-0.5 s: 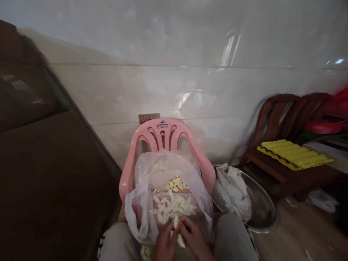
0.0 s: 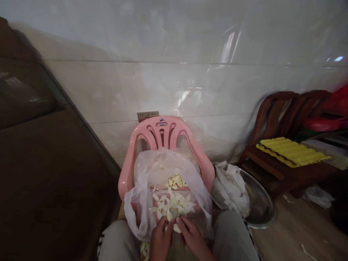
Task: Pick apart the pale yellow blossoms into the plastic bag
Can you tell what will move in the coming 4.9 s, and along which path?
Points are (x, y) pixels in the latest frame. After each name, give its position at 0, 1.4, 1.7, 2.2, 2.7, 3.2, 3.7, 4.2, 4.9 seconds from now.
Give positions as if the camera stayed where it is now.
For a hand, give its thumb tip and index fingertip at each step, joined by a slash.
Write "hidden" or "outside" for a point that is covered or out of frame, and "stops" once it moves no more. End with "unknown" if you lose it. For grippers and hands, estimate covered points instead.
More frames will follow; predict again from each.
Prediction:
pale yellow blossom: (174, 223) (175, 225) (177, 225) (167, 220) (167, 220) (174, 224) (173, 224) (179, 237) (178, 227)
left hand: (174, 219)/(173, 228) (180, 224)/(181, 226) (180, 225)/(179, 231) (171, 218)/(170, 220) unknown
right hand: (176, 219)/(176, 230) (181, 212)/(185, 228) (181, 213)/(185, 225) (177, 220)/(175, 217) (176, 224)/(173, 224) (179, 213)/(180, 228) (179, 216)/(182, 228) (176, 220)/(182, 232) unknown

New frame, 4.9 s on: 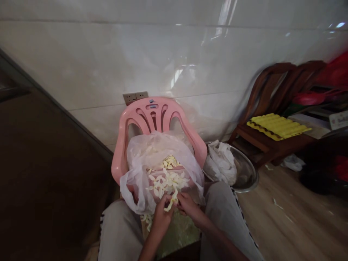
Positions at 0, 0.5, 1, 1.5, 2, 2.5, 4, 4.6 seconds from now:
pale yellow blossom: (172, 201) (164, 196) (166, 195) (167, 195) (167, 195) stops
left hand: (177, 201)/(176, 204) (169, 193)/(167, 194) (168, 193)/(166, 202) (168, 194)/(168, 202) stops

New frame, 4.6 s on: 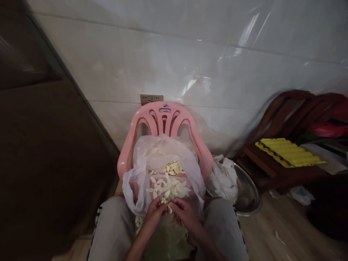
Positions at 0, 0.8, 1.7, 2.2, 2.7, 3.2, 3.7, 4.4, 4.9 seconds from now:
right hand: (170, 202)/(171, 209) (170, 205)/(168, 209) (178, 196)/(178, 201) (170, 202)/(172, 209) (172, 205)/(171, 209) (179, 196)/(179, 198) (170, 204)/(170, 209) (173, 205)/(173, 209) (174, 200)/(177, 210)

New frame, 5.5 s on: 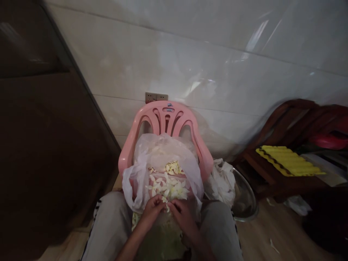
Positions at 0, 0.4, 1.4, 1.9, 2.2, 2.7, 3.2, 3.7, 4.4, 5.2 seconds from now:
pale yellow blossom: (166, 202) (166, 203) (166, 203) (166, 202) (166, 203) (168, 204) (163, 198) (165, 197) (166, 199) (161, 192)
left hand: (170, 200)/(164, 206) (169, 200)/(164, 206) (169, 198)/(164, 206) (170, 200)/(163, 208) (171, 199)/(163, 206) (170, 203)/(166, 210) (167, 197)/(162, 204) (168, 196)/(163, 205) (169, 199)/(165, 207) (165, 193)/(166, 200)
right hand: (169, 203)/(168, 209) (174, 202)/(172, 206) (168, 202)/(168, 209) (182, 194)/(181, 198) (175, 198)/(175, 203) (170, 201)/(170, 206) (185, 193)/(184, 194) (167, 203)/(166, 209) (169, 206)/(167, 208) (173, 199)/(172, 203)

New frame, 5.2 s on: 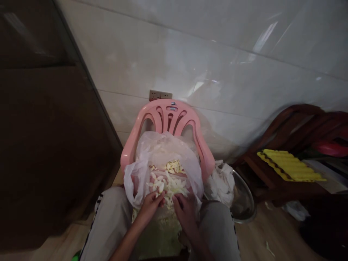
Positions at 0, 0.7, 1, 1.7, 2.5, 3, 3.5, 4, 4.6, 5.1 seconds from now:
pale yellow blossom: (162, 190) (162, 191) (163, 193) (168, 199) (167, 201) (170, 199) hidden hidden hidden hidden
small pile of yellow blossom bits: (175, 167) (175, 167) (175, 167) (175, 167) (175, 167) (175, 167) (175, 167) (175, 167) (174, 166) (162, 166)
left hand: (166, 191)/(166, 198) (168, 193)/(168, 195) (168, 192)/(167, 201) (170, 194)/(168, 204) (169, 197)/(166, 206) (171, 200)/(165, 207) (157, 189)/(159, 196) (161, 196)/(163, 190) (165, 201)/(169, 194) (165, 196)/(170, 187)
right hand: (173, 197)/(172, 201) (170, 198)/(171, 204) (171, 198)/(170, 204) (170, 199)/(169, 206) (169, 201)/(168, 208) (170, 204)/(171, 209) (186, 191)/(186, 194) (180, 174)/(178, 175) (169, 171)/(168, 171) (169, 168)/(169, 169)

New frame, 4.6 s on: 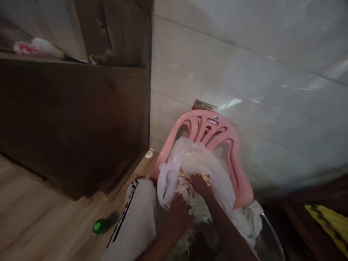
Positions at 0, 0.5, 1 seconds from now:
small pile of yellow blossom bits: (199, 178) (187, 173) (197, 177)
left hand: (187, 211)/(192, 206) (190, 205)/(197, 199) (193, 194)/(200, 190)
right hand: (192, 180)/(191, 180) (195, 178)/(193, 179) (205, 177)/(202, 174)

